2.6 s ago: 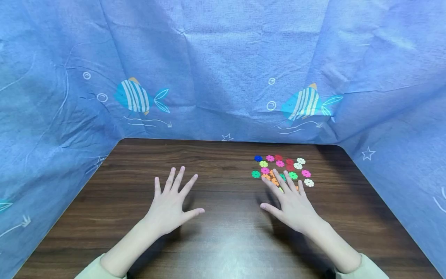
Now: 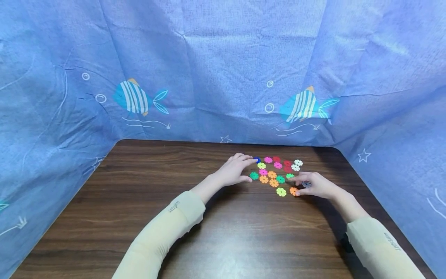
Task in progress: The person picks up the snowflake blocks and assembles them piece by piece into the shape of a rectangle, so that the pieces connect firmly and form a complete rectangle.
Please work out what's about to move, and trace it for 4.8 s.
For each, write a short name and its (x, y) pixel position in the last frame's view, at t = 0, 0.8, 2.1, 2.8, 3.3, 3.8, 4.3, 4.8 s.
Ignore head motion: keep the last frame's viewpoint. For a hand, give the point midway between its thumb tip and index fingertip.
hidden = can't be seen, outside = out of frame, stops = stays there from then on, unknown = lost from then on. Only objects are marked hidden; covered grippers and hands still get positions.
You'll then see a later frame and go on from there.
green snowflake block: (254, 176) (254, 176) (248, 176) (234, 169) (227, 165) (224, 168) (225, 174) (227, 179)
orange snowflake block: (294, 191) (295, 190) (295, 189) (287, 173) (270, 164) (250, 165) (238, 172) (236, 178)
left hand: (256, 171) (257, 176) (249, 175) (235, 167) (228, 162) (224, 166) (224, 172) (226, 176)
right hand: (294, 188) (296, 192) (295, 191) (290, 172) (272, 165) (253, 167) (241, 174) (239, 180)

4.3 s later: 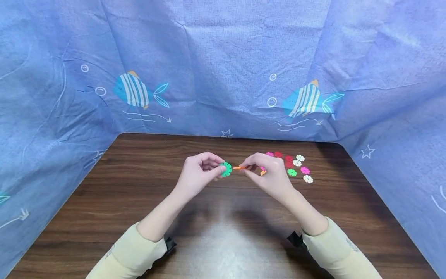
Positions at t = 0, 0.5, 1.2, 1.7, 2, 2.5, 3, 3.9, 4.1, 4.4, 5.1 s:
green snowflake block: (226, 170) (227, 175) (227, 180) (228, 182) (229, 183) (221, 178) (212, 175) (208, 174) (207, 174) (209, 174) (212, 174)
orange snowflake block: (238, 168) (237, 174) (236, 178) (236, 181) (237, 182) (231, 177) (221, 177) (218, 174) (218, 174) (220, 174) (223, 174)
yellow-green snowflake block: (282, 188) (282, 188) (282, 188) (282, 188) (282, 188) (282, 188) (282, 188) (284, 186) (284, 186) (284, 186) (279, 170)
left hand: (225, 168) (227, 172) (229, 177) (230, 179) (230, 179) (222, 177) (217, 174) (215, 177) (215, 176) (217, 177) (220, 176)
right hand: (242, 170) (240, 176) (239, 181) (239, 184) (238, 184) (253, 177) (274, 180) (284, 189) (284, 188) (283, 188) (280, 172)

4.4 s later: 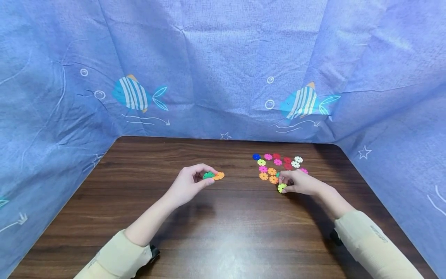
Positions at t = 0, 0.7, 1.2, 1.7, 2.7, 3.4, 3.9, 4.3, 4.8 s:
green snowflake block: (208, 176) (211, 176) (215, 174) (221, 173) (221, 174) (221, 177) (216, 173) (206, 173) (199, 174)
orange snowflake block: (219, 176) (222, 176) (226, 175) (232, 174) (232, 176) (232, 179) (227, 173) (217, 173) (210, 175)
yellow-green snowflake block: (282, 188) (278, 171) (268, 165) (253, 167) (241, 171) (240, 174) (235, 171) (224, 171) (217, 172)
left hand: (216, 178) (219, 177) (224, 176) (229, 176) (231, 176) (231, 179) (226, 175) (215, 175) (208, 175)
right hand: (282, 189) (278, 174) (268, 166) (255, 168) (242, 176) (240, 179) (246, 175) (260, 172) (275, 170)

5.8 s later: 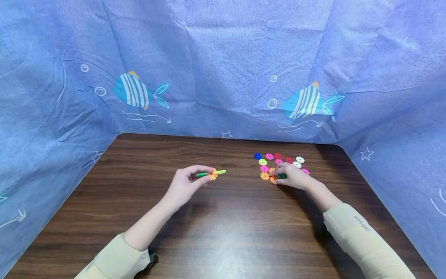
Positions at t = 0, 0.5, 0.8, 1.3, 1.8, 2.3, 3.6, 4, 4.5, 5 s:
green snowflake block: (202, 175) (199, 173) (199, 174) (202, 174) (206, 173) (211, 172) (211, 176) (213, 179) stops
orange snowflake block: (213, 174) (209, 175) (209, 175) (212, 175) (215, 174) (220, 172) (221, 174) (222, 177) (223, 178) (224, 181)
yellow-green snowflake block: (221, 172) (219, 173) (219, 173) (222, 173) (225, 172) (230, 170) (231, 175) (233, 179) stops
orange snowflake block: (274, 179) (275, 179) (275, 178) (274, 169) (264, 163) (252, 166) (242, 174) (243, 178) stops
left hand: (212, 176) (212, 177) (213, 176) (217, 176) (220, 174) (225, 174) (228, 177) (229, 180) (231, 180) (233, 182)
right hand: (273, 180) (274, 180) (275, 180) (274, 172) (264, 164) (252, 167) (243, 176) (243, 181) stops

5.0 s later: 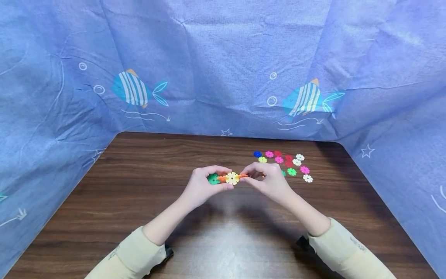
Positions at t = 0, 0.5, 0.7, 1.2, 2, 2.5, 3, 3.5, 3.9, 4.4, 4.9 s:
green snowflake block: (214, 179) (210, 179) (208, 179) (203, 178) (206, 180) stops
orange snowflake block: (223, 179) (218, 177) (216, 177) (211, 176) (213, 176) (216, 178) stops
yellow-green snowflake block: (233, 178) (228, 177) (225, 177) (221, 177) (225, 178) stops
orange snowflake block: (242, 176) (238, 175) (235, 174) (230, 175) (233, 177) (235, 178) (234, 175) stops
green snowflake block: (284, 174) hidden hidden hidden (281, 174) (280, 173) (280, 173) (278, 165) (275, 159) (268, 157) (255, 167)
left hand: (232, 180) (228, 179) (226, 177) (223, 178) (225, 179) (227, 180) (226, 177) (227, 179) stops
right hand: (242, 179) (252, 172) (259, 170) (272, 170) (282, 174) (282, 175) (282, 173) (280, 166) (276, 159) (269, 156) (256, 165)

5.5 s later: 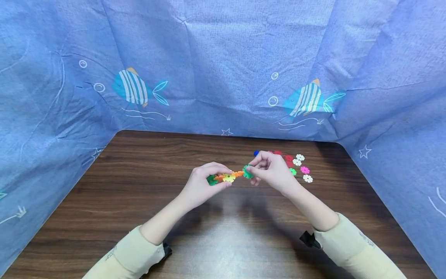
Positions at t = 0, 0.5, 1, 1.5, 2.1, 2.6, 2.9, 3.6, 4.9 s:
orange snowflake block: (220, 177) (218, 180) hidden hidden (210, 179) (210, 185) (210, 189) (211, 191) hidden
yellow-green snowflake block: (229, 178) (227, 177) (222, 179) (222, 183) (218, 179) (216, 183) (216, 184) (217, 186) hidden
orange snowflake block: (238, 174) (237, 176) (232, 177) (233, 183) (228, 179) (221, 176) stops
green snowflake block: (248, 172) (246, 174) (241, 177) (241, 183) (237, 178) (231, 173) stops
orange snowflake block: (265, 174) (265, 174) (265, 174) (265, 174) (265, 174) (265, 174) (265, 174) (264, 174) (264, 165)
left hand: (233, 180) (234, 181) (234, 180) (235, 185) (229, 182) (223, 179) (223, 179) (223, 181) (224, 177)
right hand: (249, 169) (248, 173) (244, 175) (242, 181) (250, 169) (265, 167) (266, 169) (264, 176) (263, 166)

